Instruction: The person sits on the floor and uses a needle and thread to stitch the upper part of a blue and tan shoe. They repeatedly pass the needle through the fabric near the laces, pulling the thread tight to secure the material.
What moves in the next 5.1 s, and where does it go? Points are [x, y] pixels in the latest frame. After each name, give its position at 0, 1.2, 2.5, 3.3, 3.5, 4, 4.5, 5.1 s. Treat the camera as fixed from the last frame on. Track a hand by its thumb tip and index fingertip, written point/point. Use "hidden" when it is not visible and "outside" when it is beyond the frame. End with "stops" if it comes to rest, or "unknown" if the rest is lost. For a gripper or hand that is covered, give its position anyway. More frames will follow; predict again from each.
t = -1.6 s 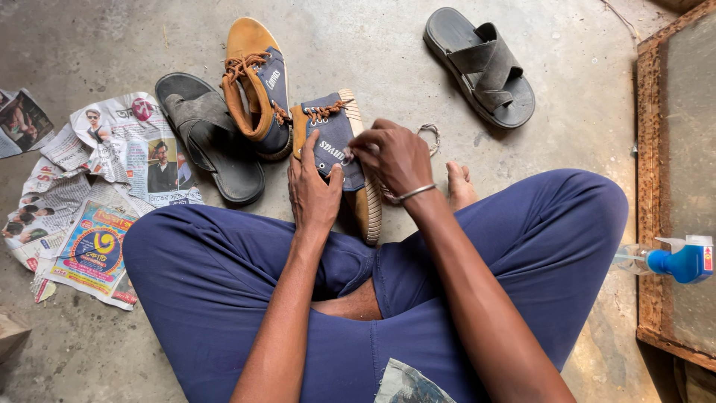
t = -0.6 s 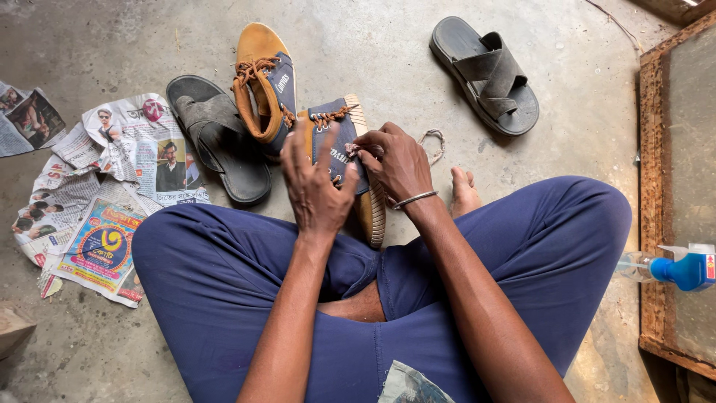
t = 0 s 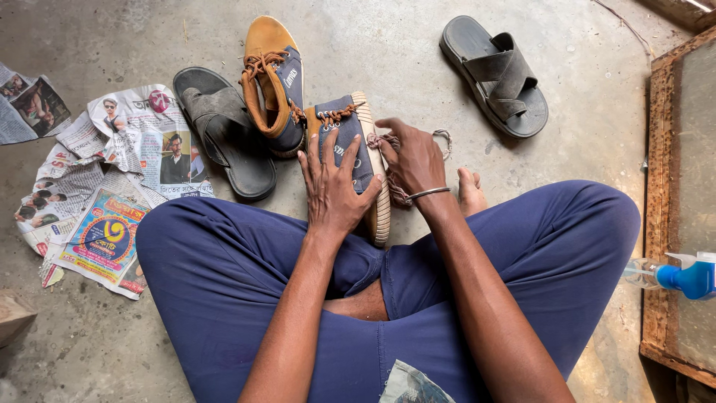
left hand: [381, 178]/[357, 139] [378, 176]/[347, 139] [376, 175]/[341, 131] stops
right hand: [379, 140]/[380, 126] [378, 147]/[365, 129] [366, 161]/[372, 157] [366, 153]/[366, 137] [365, 154]/[366, 125] [371, 150]/[372, 134] [376, 156]/[377, 138] [383, 165]/[387, 157]

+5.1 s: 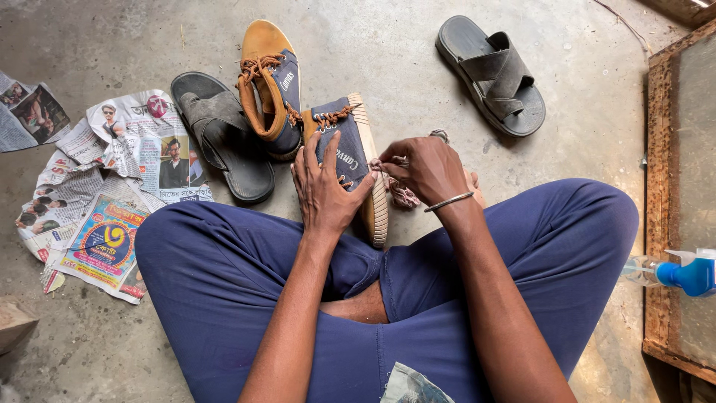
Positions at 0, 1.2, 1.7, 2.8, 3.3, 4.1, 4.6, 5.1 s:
right hand: [381, 166]/[385, 158] [371, 148]/[375, 146] [377, 158]/[378, 153] [375, 156]/[367, 134] [379, 152]/[364, 123] [404, 181]/[372, 149] [405, 182]/[374, 139] [390, 171]/[372, 126]

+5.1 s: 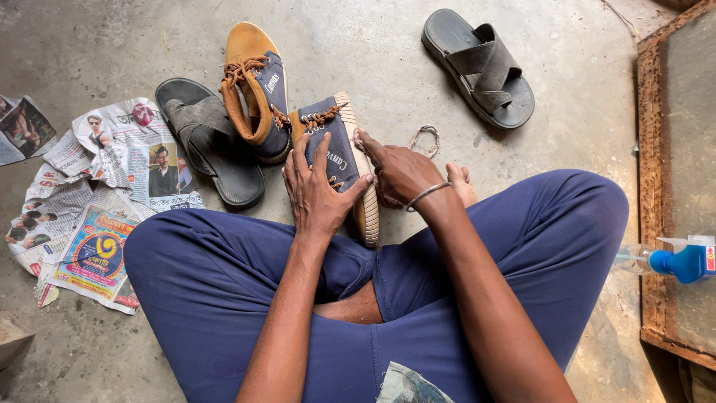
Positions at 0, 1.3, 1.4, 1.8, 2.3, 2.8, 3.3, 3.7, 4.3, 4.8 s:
blue and tan canvas shoe: [338, 161] [339, 164] [344, 165] [355, 164] [354, 166] [361, 162] [348, 168] [346, 173] stops
pinkish bundle of thread: [388, 197] [389, 189] [394, 185] [400, 187] [398, 194] [401, 197] [398, 189] [393, 187] [390, 193] [395, 193]
left hand: [372, 180]/[325, 136] [362, 179]/[333, 154] [351, 173]/[331, 146] [341, 172]/[333, 145] [372, 179]/[350, 158] [348, 171]/[323, 142] [312, 167]/[317, 168] [324, 162]/[307, 155] [358, 175]/[323, 137] [353, 176]/[314, 130]
right hand: [379, 172]/[359, 128] [389, 173]/[379, 160] [395, 175]/[403, 173] [399, 155]/[399, 150] [376, 161]/[372, 147] [380, 152]/[376, 130] [383, 151]/[379, 138] [374, 167]/[382, 162] [360, 163]/[359, 152] [362, 163]/[364, 153]

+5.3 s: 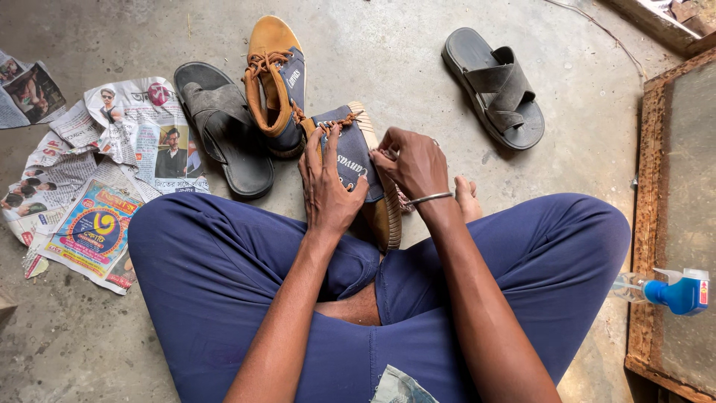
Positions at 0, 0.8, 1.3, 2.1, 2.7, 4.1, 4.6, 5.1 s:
pinkish bundle of thread: [404, 198] [407, 202] [393, 151] [392, 164] [392, 163] [387, 160] [410, 187] [387, 163]
right hand: [370, 152]/[385, 152] [383, 165]/[390, 160] [384, 150]/[398, 149] [383, 170]/[401, 162] [384, 167]/[403, 162] [377, 155]/[395, 156] [400, 149]/[404, 146] [370, 169]/[397, 155]

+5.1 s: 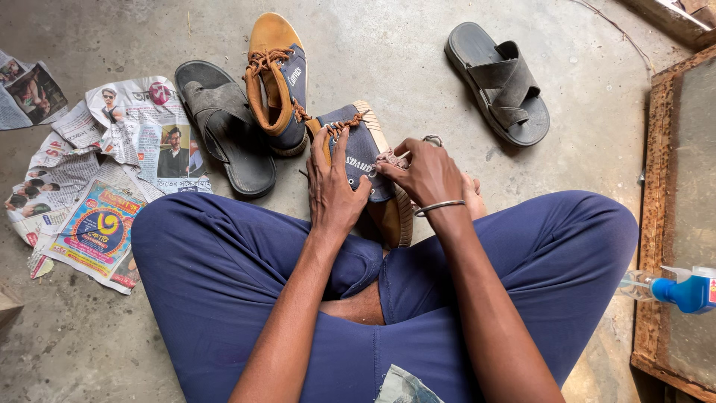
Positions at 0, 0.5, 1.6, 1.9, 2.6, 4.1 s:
pinkish bundle of thread: [390, 161] [395, 161] [414, 201] [398, 155] [396, 159] [395, 161]
right hand: [373, 167]/[400, 152] [386, 167]/[404, 154] [387, 167]/[401, 169] [382, 154]/[400, 152] [389, 165]/[404, 157] [388, 165]/[401, 157]

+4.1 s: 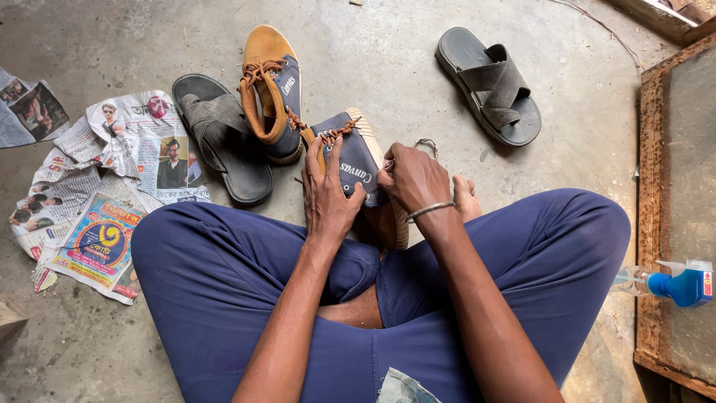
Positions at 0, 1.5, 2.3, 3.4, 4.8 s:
pinkish bundle of thread: [387, 166] [399, 156] [394, 161] [393, 157] [392, 165]
right hand: [380, 170]/[393, 161] [387, 154]/[395, 141] [374, 160]/[391, 156] [378, 157]/[395, 158] [382, 164]/[395, 164]

